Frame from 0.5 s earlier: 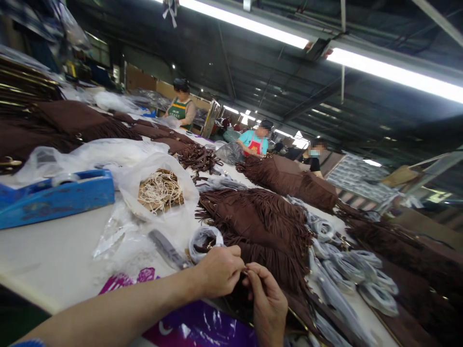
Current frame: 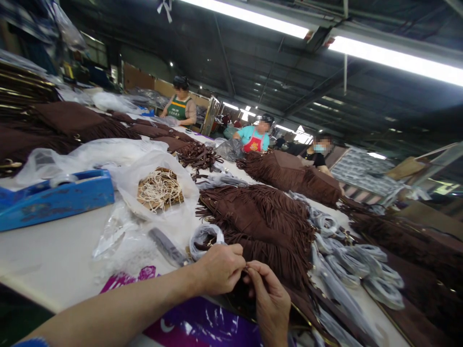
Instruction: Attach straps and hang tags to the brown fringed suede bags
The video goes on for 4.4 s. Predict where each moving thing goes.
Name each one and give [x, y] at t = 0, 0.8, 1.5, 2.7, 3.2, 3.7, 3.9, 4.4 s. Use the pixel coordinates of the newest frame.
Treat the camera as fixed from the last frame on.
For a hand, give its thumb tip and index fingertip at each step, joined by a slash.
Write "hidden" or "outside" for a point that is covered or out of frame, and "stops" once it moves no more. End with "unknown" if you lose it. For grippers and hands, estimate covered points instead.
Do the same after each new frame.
brown fringed suede bag: [273, 275] [273, 274] [271, 275] [290, 301] [277, 291] [271, 284] [267, 297] [255, 293]
coiled plastic-wrapped strap: [206, 241] [206, 241] [206, 241] outside hidden hidden hidden hidden
left hand: [241, 269]/[236, 278] [241, 268]/[235, 280] [238, 275]/[234, 280] [263, 345]/[286, 335] [240, 286]/[241, 295] [232, 293]/[234, 300] [225, 308]/[228, 309] outside
right hand: [250, 269]/[246, 269] [249, 269]/[245, 272] [247, 274]/[243, 281] outside/[269, 334] unknown

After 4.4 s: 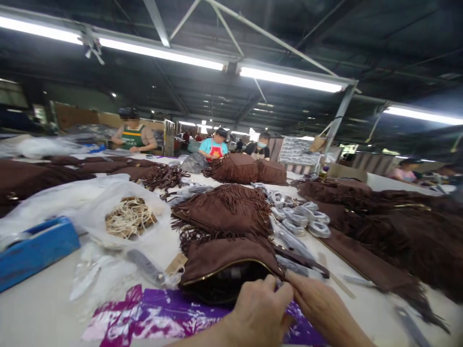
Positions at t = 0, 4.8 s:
left hand: [289, 321]/[287, 300] [194, 240]/[212, 229]
right hand: [287, 284]/[285, 293] [296, 264]/[296, 255]

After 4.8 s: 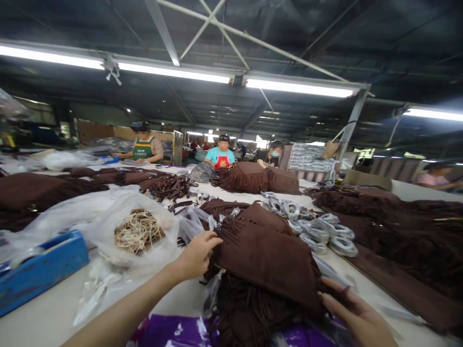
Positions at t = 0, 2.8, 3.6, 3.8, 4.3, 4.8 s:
left hand: [204, 257]/[223, 245] [228, 240]/[233, 242] [198, 285]/[204, 288] [200, 281]/[211, 269] [197, 266]/[204, 265] [205, 276]/[208, 276]
right hand: [323, 291]/[320, 279] [254, 290]/[250, 271] [242, 298]/[241, 314] [235, 287]/[235, 298] [246, 272]/[246, 276] [239, 271]/[241, 279]

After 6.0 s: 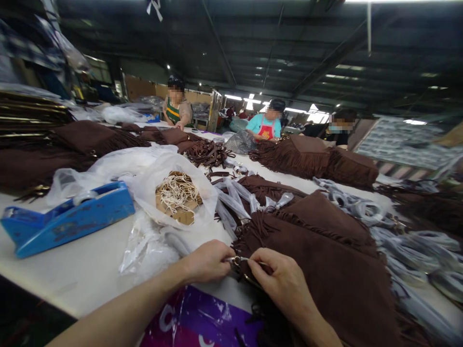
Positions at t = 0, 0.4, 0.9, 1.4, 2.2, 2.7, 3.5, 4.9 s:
brown fringed suede bag: [322, 284] [318, 280] [319, 277] [316, 274] [310, 270] [316, 267] [325, 274] [334, 285]
brown hang tag with string: hidden [286, 323] [269, 303] [264, 308] [255, 317] [257, 297] [258, 294] [251, 257]
left hand: [225, 268]/[232, 277] [224, 266]/[227, 275] [226, 267]/[231, 269] [226, 259]/[223, 267] [232, 271]/[238, 275] [227, 235]/[229, 241] [243, 250]/[237, 256] [258, 266]/[262, 247]
right hand: [252, 261]/[252, 274] [249, 260]/[250, 271] [245, 258]/[245, 267] [245, 264]/[242, 273] [244, 280]/[242, 287] [242, 247]/[235, 248] [243, 242]/[244, 254] [257, 249]/[252, 234]

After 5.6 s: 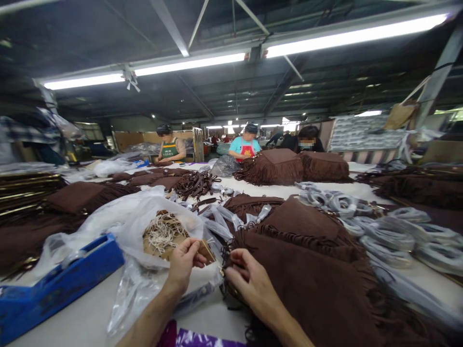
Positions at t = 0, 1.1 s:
brown fringed suede bag: [307, 289] [295, 296]
left hand: [203, 239]/[201, 248] [175, 232]/[170, 229]
right hand: [232, 275]/[230, 260] [251, 296]/[242, 285]

